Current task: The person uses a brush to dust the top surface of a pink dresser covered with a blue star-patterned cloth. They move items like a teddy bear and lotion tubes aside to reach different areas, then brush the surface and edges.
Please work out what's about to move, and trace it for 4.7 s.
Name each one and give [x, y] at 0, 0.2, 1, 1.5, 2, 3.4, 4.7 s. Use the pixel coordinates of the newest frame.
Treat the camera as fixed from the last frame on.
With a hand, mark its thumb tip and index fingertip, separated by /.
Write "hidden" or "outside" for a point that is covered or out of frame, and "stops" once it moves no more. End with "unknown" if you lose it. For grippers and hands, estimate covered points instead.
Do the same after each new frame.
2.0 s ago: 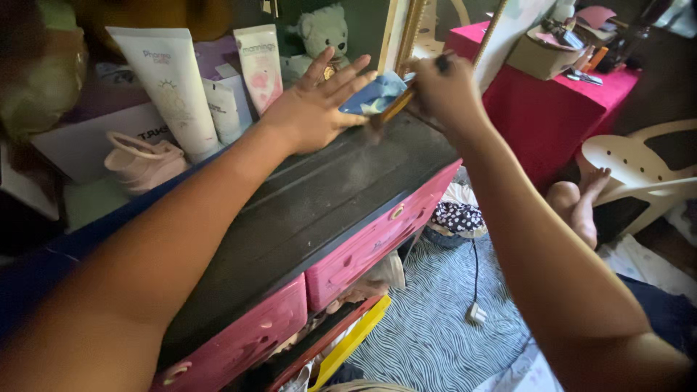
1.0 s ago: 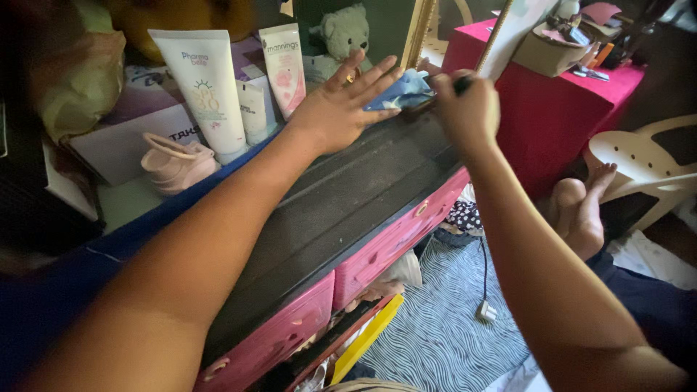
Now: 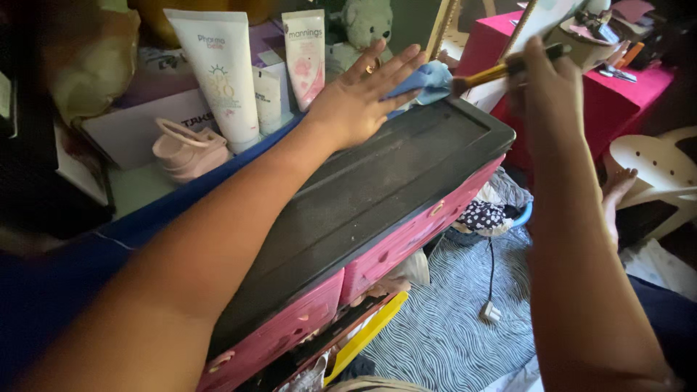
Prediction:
makeup brush with gold and black handle: [495, 72] [489, 93] [478, 83] [502, 110] [487, 97] [472, 133] [471, 123]
right hand: [537, 41]/[515, 66] [511, 64]/[516, 65] [481, 61]/[490, 64] [521, 69]/[529, 81] [504, 71]/[506, 78] [497, 93]/[488, 106] [490, 85]/[496, 103]

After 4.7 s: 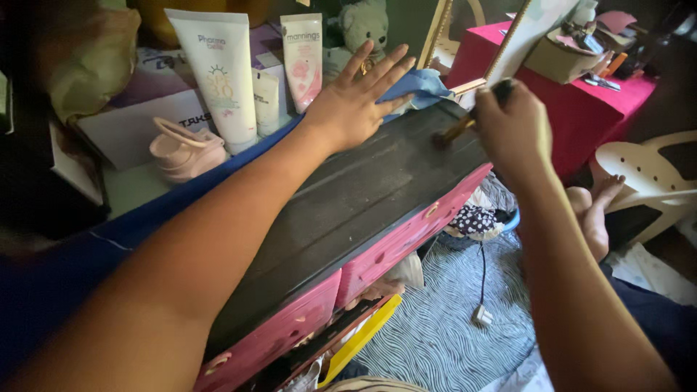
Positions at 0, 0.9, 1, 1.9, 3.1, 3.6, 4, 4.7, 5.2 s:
makeup brush with gold and black handle: [463, 124] [423, 109] [395, 119] [384, 120] [438, 129] [444, 131] [443, 144] [414, 150] [432, 173]
blue star-patterned cloth: [418, 87] [406, 84] [402, 85] [182, 199] [197, 191] [206, 181] stops
left hand: [384, 113]/[410, 93] [382, 106]/[397, 98] [379, 107]/[387, 93] [378, 103]/[379, 103] [384, 101]/[398, 64] [381, 104]/[378, 99] [383, 102]/[383, 89] [381, 104]/[377, 101] [383, 103]/[385, 93]
right hand: [482, 87]/[487, 104] [436, 74]/[442, 91] [416, 84]/[417, 97] [406, 77]/[410, 92] [454, 86]/[457, 108] [468, 92]/[464, 113] [460, 107]/[465, 128] [455, 111]/[446, 125] [459, 130]/[454, 144]

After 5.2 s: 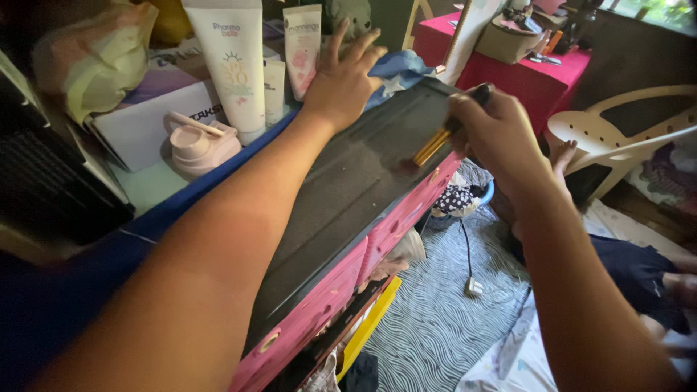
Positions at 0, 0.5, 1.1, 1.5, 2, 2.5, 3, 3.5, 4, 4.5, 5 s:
makeup brush with gold and black handle: [438, 142] [430, 144] [396, 132] [397, 103] [402, 107] [414, 93] [363, 115] [362, 115] [376, 114] [350, 149] [325, 140]
blue star-patterned cloth: [212, 183] [209, 186] [205, 183] [202, 191] [373, 86] [355, 99] [338, 107] [234, 216] stops
pink and white Mannings lotion tube: [303, 49] [303, 49] [303, 49] [303, 49] [303, 49] [303, 46] [284, 43] [291, 44] [287, 45] stops
left hand: [377, 87]/[377, 79] [376, 86]/[378, 66] [376, 82]/[378, 50] [363, 92]/[361, 94] [344, 131]/[363, 92] [315, 120]/[329, 104] [302, 112]/[302, 113] [296, 121]/[295, 106] [293, 120]/[288, 109] [292, 121]/[287, 109] [292, 129]/[289, 110]
right hand: [459, 98]/[454, 112] [458, 104]/[451, 117] [418, 89]/[413, 115] [416, 71]/[413, 89] [418, 71]/[414, 94] [419, 59]/[427, 61] [388, 90]/[385, 97] [376, 92]/[381, 106] [400, 86]/[397, 97] [375, 114]/[375, 127] [338, 102]/[352, 104]

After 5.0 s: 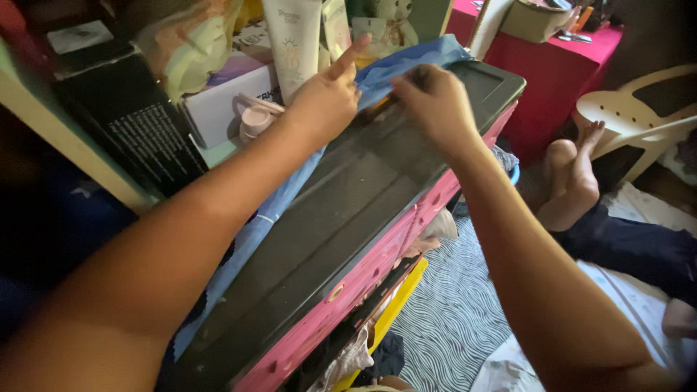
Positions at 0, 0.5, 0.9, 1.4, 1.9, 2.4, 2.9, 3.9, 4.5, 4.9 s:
makeup brush with gold and black handle: [381, 106] [385, 108] [369, 130] [429, 106] [428, 103] [466, 107] [459, 107] [468, 134] [464, 148] [424, 148]
blue star-patterned cloth: [292, 185] [291, 186] [292, 187] [292, 187] [290, 181] [293, 181] [293, 186] [292, 184] [289, 184] [338, 147]
pink and white Mannings lotion tube: [335, 26] [336, 29] [337, 30] [338, 32] [332, 33] [337, 31] [338, 33] [337, 34] [339, 39] [393, 98]
left hand: [345, 100]/[341, 84] [349, 99]/[343, 84] [349, 99]/[346, 82] [351, 96]/[346, 81] [354, 95]/[347, 82] [352, 94]/[344, 80] [349, 98]/[344, 83] [350, 96]/[342, 83] [346, 96]/[347, 81] [331, 154]/[320, 131]
right hand: [396, 69]/[406, 71] [405, 78]/[409, 94] [391, 97]/[392, 115] [448, 64]/[447, 80] [462, 74]/[456, 88] [488, 67]/[494, 72] [470, 53]/[482, 65] [499, 84]/[498, 105] [491, 105]/[487, 121] [455, 119]/[448, 131]

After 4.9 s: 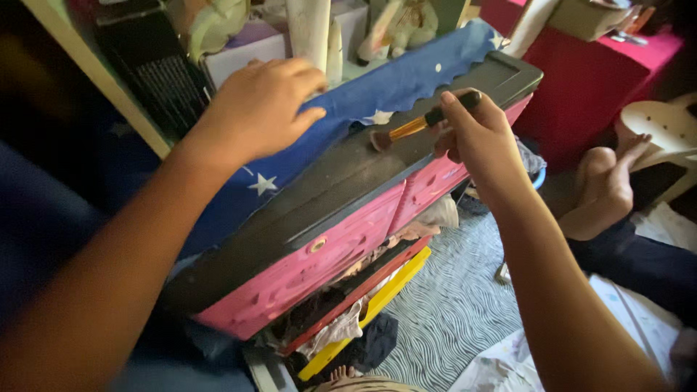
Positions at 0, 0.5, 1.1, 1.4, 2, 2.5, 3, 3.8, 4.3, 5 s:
makeup brush with gold and black handle: [417, 124] [416, 133] [368, 111] [347, 110] [372, 101] [359, 97] [355, 121] [441, 118] [403, 143] [393, 148]
blue star-patterned cloth: [332, 112] [316, 122] [284, 99] [282, 97] [275, 100] [271, 99] [284, 94] stops
left hand: [325, 117]/[317, 95] [274, 155]/[263, 147] [233, 113]/[250, 86] [235, 98]/[228, 95] [227, 93]/[218, 98] [221, 95]/[218, 99] [233, 93]/[227, 91] [229, 97]/[224, 94] [229, 91]/[218, 91] [222, 99]/[217, 93]
right hand: [449, 98]/[442, 110] [443, 111]/[435, 123] [385, 105]/[384, 100] [342, 110]/[351, 108] [382, 69]/[386, 88] [377, 56]/[376, 70] [379, 80]/[377, 99] [463, 76]/[455, 92] [442, 112]/[431, 122] [412, 97]/[411, 112]

